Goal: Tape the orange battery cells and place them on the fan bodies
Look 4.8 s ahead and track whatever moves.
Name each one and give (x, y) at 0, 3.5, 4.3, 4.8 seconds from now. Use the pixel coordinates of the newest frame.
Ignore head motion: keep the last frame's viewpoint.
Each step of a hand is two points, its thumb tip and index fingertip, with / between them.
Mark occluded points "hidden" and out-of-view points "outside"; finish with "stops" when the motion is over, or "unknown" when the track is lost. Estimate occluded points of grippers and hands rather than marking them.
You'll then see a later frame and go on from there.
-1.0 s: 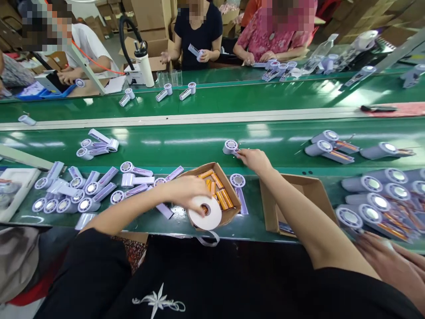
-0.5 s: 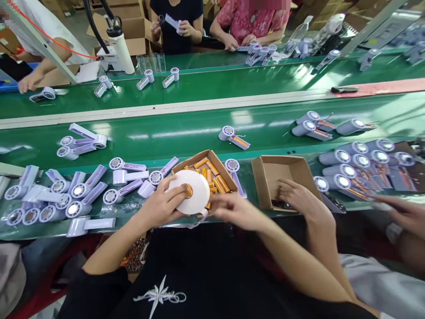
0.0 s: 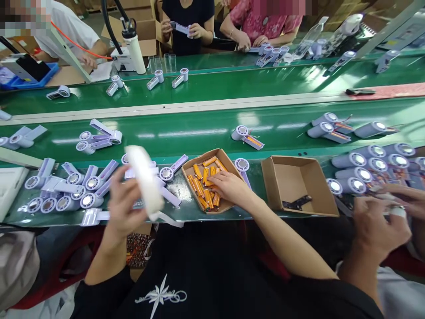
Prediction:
lavender fan body: (244, 172) (212, 140) (219, 138) (216, 142)

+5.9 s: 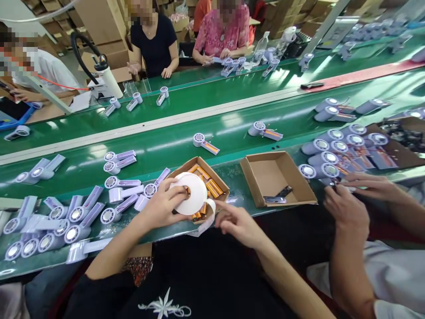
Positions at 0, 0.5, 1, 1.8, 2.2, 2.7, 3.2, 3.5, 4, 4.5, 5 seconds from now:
white tape roll: (188, 193) (180, 200) (171, 206) (190, 223) (191, 226) (192, 220) (197, 223) (195, 195) stops
orange battery cell: hidden hidden (193, 182) (171, 217) (185, 216) (195, 203) (201, 196) (220, 172) (253, 194) (200, 141) (185, 144)
lavender fan body: (120, 165) (120, 165) (120, 165) (120, 165) (120, 165) (120, 165) (120, 165) (120, 165) (150, 160) (177, 147) (180, 146)
right hand: (215, 217)/(210, 213) (192, 190)/(195, 188) (196, 183)/(193, 176) (203, 207)/(208, 202) (202, 217)/(197, 203) (215, 193)/(212, 184) (222, 188)/(229, 181) (239, 170)/(249, 159) (260, 196)/(267, 189) (202, 148)/(203, 138) (190, 150)/(186, 146)

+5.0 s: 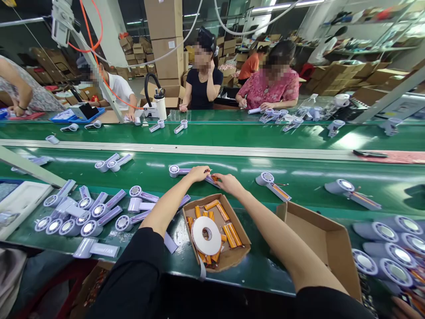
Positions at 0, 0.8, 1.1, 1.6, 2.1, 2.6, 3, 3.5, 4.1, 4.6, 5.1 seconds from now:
white tape roll: (207, 235) (206, 236) (200, 238) (191, 241) (189, 263) (194, 255) (201, 262) (202, 257) (199, 246) (203, 244) (210, 250)
orange battery cell: (214, 178) (228, 193) stops
orange battery cell: hidden hidden hidden hidden (227, 239) (234, 252) (232, 254) (228, 258) (225, 261) (239, 262) (278, 259)
lavender fan body: (208, 177) (222, 189) stops
left hand: (209, 174)/(210, 174) (201, 246)/(208, 234) (198, 258)/(200, 242) (178, 256)/(192, 249) (173, 269)/(187, 266) (177, 259)/(193, 260) (184, 264)/(200, 270) (185, 260)/(201, 264) (183, 251)/(197, 258) (193, 256)/(205, 254) (215, 247)/(220, 241)
right hand: (215, 183)/(211, 178) (245, 216)/(239, 217) (228, 255)/(226, 253) (194, 283)/(197, 287) (223, 230)/(223, 220) (231, 246)/(246, 242) (229, 243)/(242, 249) (224, 252)/(236, 256) (223, 266)/(215, 242) (231, 247)/(229, 238) (256, 241)/(264, 232)

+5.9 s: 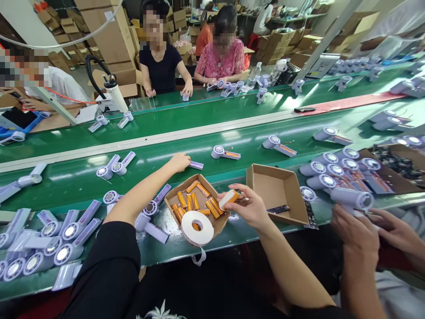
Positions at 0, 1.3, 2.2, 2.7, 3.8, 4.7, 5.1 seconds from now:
white tape roll: (197, 228) (197, 228) (197, 228) (184, 217) (184, 221) (203, 225) (200, 217)
orange battery cell: (230, 198) (193, 165) (228, 164) stops
orange battery cell: hidden hidden hidden hidden (205, 227) (287, 192) (249, 215)
lavender fan body: (191, 163) (192, 162) (221, 161) stops
lavender fan body: (123, 163) (123, 163) (123, 163) (123, 163) (123, 163) (123, 163) (155, 159)
left hand: (184, 167)/(188, 167) (197, 159)/(199, 160) (206, 190)/(211, 184) (179, 231)/(183, 222) (172, 229)/(183, 226) (199, 253)/(208, 237) (171, 158)/(167, 154)
right hand: (225, 204)/(231, 187) (199, 168)/(197, 163) unknown

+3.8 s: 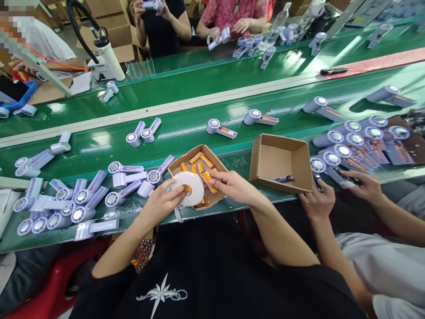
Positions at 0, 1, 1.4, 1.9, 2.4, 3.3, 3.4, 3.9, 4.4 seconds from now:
white tape roll: (187, 189) (206, 193) (202, 186) (202, 186) (202, 186) (204, 184) (205, 182) (174, 176) (166, 180)
orange battery cell: (209, 181) (304, 143) (257, 170) (191, 134) (178, 134) (177, 129) stops
lavender fan body: (151, 130) (151, 130) (154, 127) (163, 136) (170, 136) (167, 126) stops
left hand: (176, 195)/(186, 193) (201, 215)/(210, 202) (173, 130)/(169, 125) (172, 135)/(171, 136) (179, 133)/(177, 131) (198, 198)/(206, 185) (199, 198)/(207, 187) (183, 198)/(179, 179) (171, 201)/(170, 187)
right hand: (206, 181)/(202, 182) (281, 150)/(273, 147) (258, 174)/(263, 166) (199, 141)/(201, 130) (183, 138)/(180, 133) (218, 178)/(210, 179) (223, 179)/(217, 179) (192, 232)/(192, 239) (204, 183)/(199, 178)

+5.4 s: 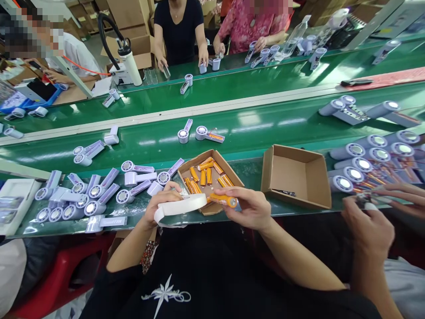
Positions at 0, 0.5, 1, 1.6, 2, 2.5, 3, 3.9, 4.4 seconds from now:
white tape roll: (182, 206) (177, 205) (173, 204) (193, 203) (197, 192) (208, 175) stops
orange battery cell: (223, 200) (216, 201) (205, 193) (212, 188) (224, 181) (249, 172) (273, 182) (205, 141) (211, 142)
lavender fan body: (185, 131) (185, 131) (185, 131) (185, 131) (185, 131) (185, 131) (205, 133) (198, 142) (207, 142)
right hand: (223, 204)/(222, 193) (213, 205)/(221, 188) (209, 202)/(203, 187) (217, 200)/(208, 178) (222, 182)/(223, 174) (253, 172)/(263, 160) (274, 181)/(281, 172) (205, 145)/(201, 140) (215, 139)/(213, 140)

